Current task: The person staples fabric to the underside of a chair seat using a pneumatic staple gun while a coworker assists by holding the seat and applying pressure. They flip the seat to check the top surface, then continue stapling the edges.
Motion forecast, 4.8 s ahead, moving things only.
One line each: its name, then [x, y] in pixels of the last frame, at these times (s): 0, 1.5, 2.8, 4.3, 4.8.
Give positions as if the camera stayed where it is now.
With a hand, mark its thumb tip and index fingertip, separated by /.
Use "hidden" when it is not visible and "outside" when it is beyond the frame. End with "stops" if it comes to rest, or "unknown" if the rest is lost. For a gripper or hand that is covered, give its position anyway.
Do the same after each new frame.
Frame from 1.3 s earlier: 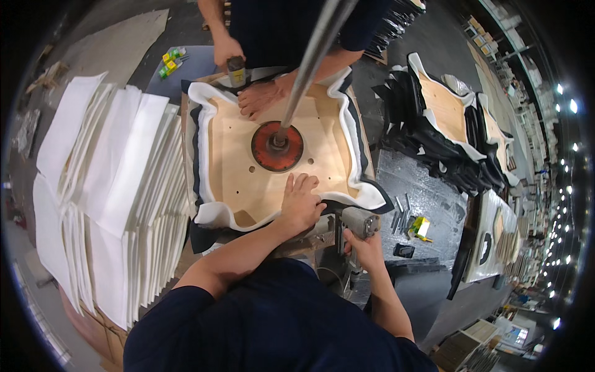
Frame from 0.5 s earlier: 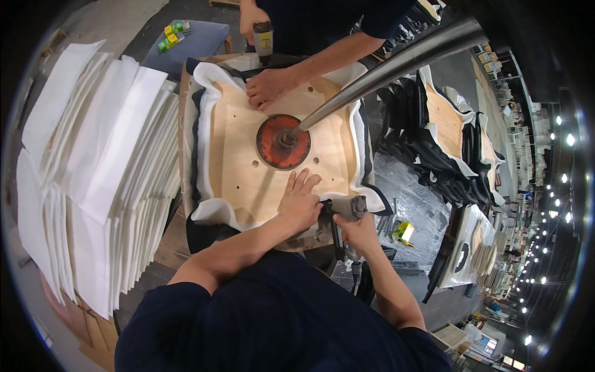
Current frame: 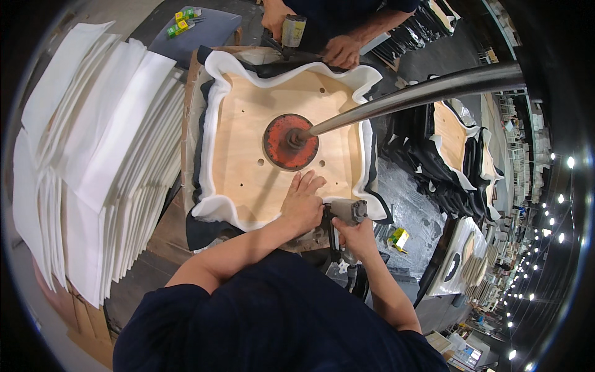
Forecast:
grey pneumatic staple gun: [346, 215] [347, 214] [291, 232] [339, 215] [340, 220]
left hand: [323, 208]/[317, 207] [261, 223]/[262, 216] [270, 214]/[268, 211] [317, 211]/[317, 206] [314, 212]/[311, 206]
right hand: [333, 219]/[338, 226] [327, 217]/[337, 212] [271, 236]/[287, 219] [326, 223]/[333, 220] [326, 227]/[335, 213]

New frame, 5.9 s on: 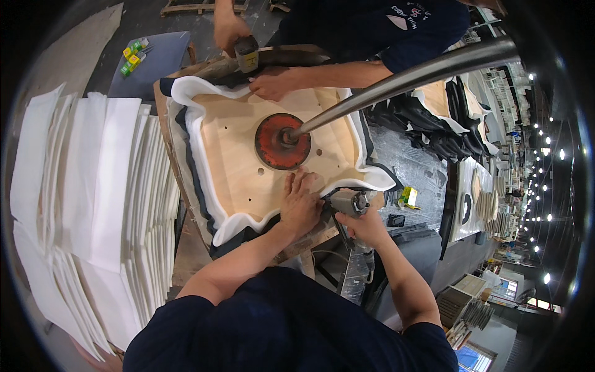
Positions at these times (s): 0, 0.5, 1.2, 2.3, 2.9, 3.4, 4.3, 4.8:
grey pneumatic staple gun: [349, 205] [346, 202] [347, 207] [335, 214] [333, 216] [329, 214] [325, 216] [320, 221]
left hand: [320, 204]/[318, 200] [316, 209]/[310, 202] [312, 209]/[308, 199] [306, 211]/[305, 203] [300, 213]/[297, 206] [297, 212]/[297, 207] [289, 218]/[286, 185] [292, 217]/[284, 180]
right hand: [336, 217]/[340, 197] [333, 212]/[339, 193] [333, 216]/[339, 196] [321, 226]/[326, 202] [320, 227]/[325, 204] [316, 225]/[323, 202] [311, 227]/[319, 204] [305, 231]/[314, 208]

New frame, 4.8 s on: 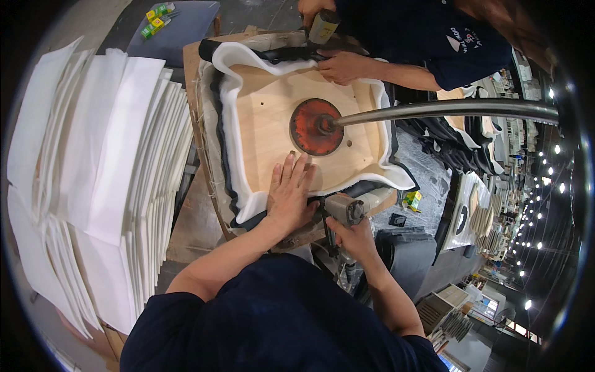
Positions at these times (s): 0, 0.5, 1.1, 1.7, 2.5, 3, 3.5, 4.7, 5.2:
grey pneumatic staple gun: [342, 211] [343, 211] [349, 229] [333, 260] [324, 251] [314, 237] [310, 234] [343, 247] [328, 246]
left hand: [313, 204]/[312, 166] [307, 199]/[312, 164] [299, 203]/[309, 180] [288, 209]/[292, 185] [236, 178]/[226, 147] [236, 174]/[230, 148] [234, 174]/[229, 148] [253, 190]/[256, 185] [275, 203]/[276, 196]
right hand: [327, 220]/[336, 198] [327, 219]/[337, 197] [334, 232]/[346, 210] [321, 264]/[335, 245] [310, 251]/[329, 235] [295, 236]/[319, 218] [292, 235]/[317, 216] [322, 249]/[347, 230] [312, 246]/[333, 230]

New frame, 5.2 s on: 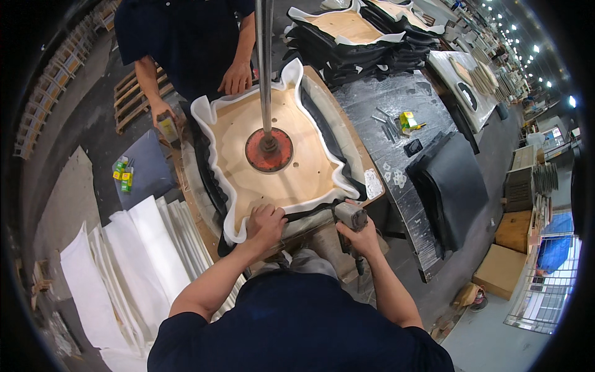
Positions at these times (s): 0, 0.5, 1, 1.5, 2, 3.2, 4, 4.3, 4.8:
grey pneumatic staple gun: [350, 218] [351, 214] [350, 200] [345, 188] [343, 188] [321, 213] [311, 206] [354, 202] [344, 187]
left hand: [287, 221]/[284, 216] [323, 207]/[317, 203] [325, 199]/[320, 201] [326, 197]/[324, 198] [321, 205]/[316, 201] [296, 213]/[291, 217] [295, 214]/[291, 216] [317, 205]/[310, 194] [325, 192]/[321, 192]
right hand: [336, 227]/[344, 203] [339, 223]/[346, 197] [342, 211]/[343, 192] [337, 196]/[336, 188] [332, 196]/[334, 189] [309, 220]/[310, 207] [302, 214]/[304, 213] [341, 206]/[343, 201] [335, 195]/[337, 191]

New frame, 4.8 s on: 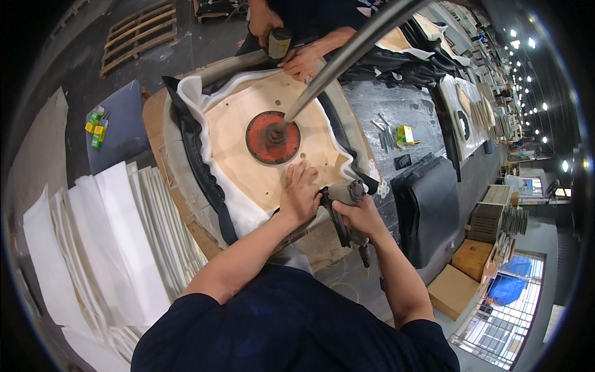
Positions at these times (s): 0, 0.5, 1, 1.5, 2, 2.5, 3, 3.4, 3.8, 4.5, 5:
grey pneumatic staple gun: [344, 197] [336, 189] [326, 191] [323, 194] [321, 197] [313, 199] [307, 204] [308, 206] [298, 209] [289, 215] [288, 222]
left hand: [320, 195]/[315, 194] [318, 199]/[313, 194] [317, 199]/[312, 195] [313, 200]/[308, 198] [309, 202]/[303, 198] [305, 202]/[300, 194] [304, 203]/[301, 198] [297, 202]/[296, 201] [294, 207]/[288, 184] [294, 207]/[284, 173] [289, 208]/[283, 175]
right hand: [333, 203]/[335, 199] [329, 198]/[335, 197] [326, 204]/[330, 196] [325, 207]/[328, 200] [323, 203]/[328, 198] [318, 204]/[324, 200] [315, 210]/[320, 206] [314, 212]/[320, 206] [310, 211]/[314, 207] [306, 214]/[310, 210] [304, 218]/[308, 211]

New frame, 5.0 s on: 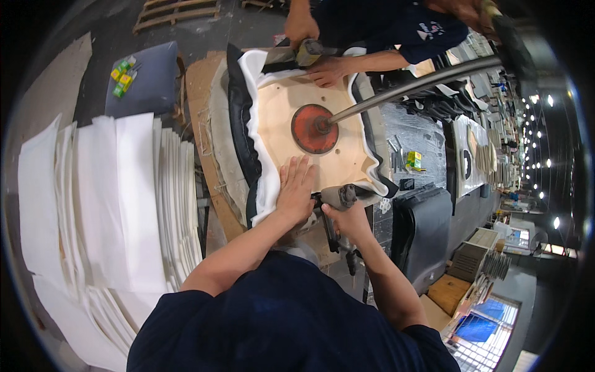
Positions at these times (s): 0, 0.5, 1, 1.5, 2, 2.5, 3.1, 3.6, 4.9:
grey pneumatic staple gun: [337, 200] [369, 253] [397, 205] [389, 194] stops
plywood chair seat with white foam and black cover: [311, 137] [310, 138] [305, 134] [300, 142] [307, 139] [307, 136] [306, 135] [309, 138] [335, 139]
left hand: [310, 198]/[313, 166] [334, 235]/[343, 209] [310, 221]/[319, 196] [313, 229]/[324, 200] [319, 219]/[325, 196] [329, 212]/[324, 205] [322, 205]/[318, 201] [319, 207]/[317, 203] [328, 206]/[335, 191]
right hand: [325, 209]/[329, 204] [352, 250]/[361, 243] [381, 204]/[383, 204] [382, 188]/[382, 187] [391, 168]/[393, 165] [368, 143]/[374, 134] [364, 146]/[374, 135] [378, 147]/[377, 140] [395, 244]/[395, 241]

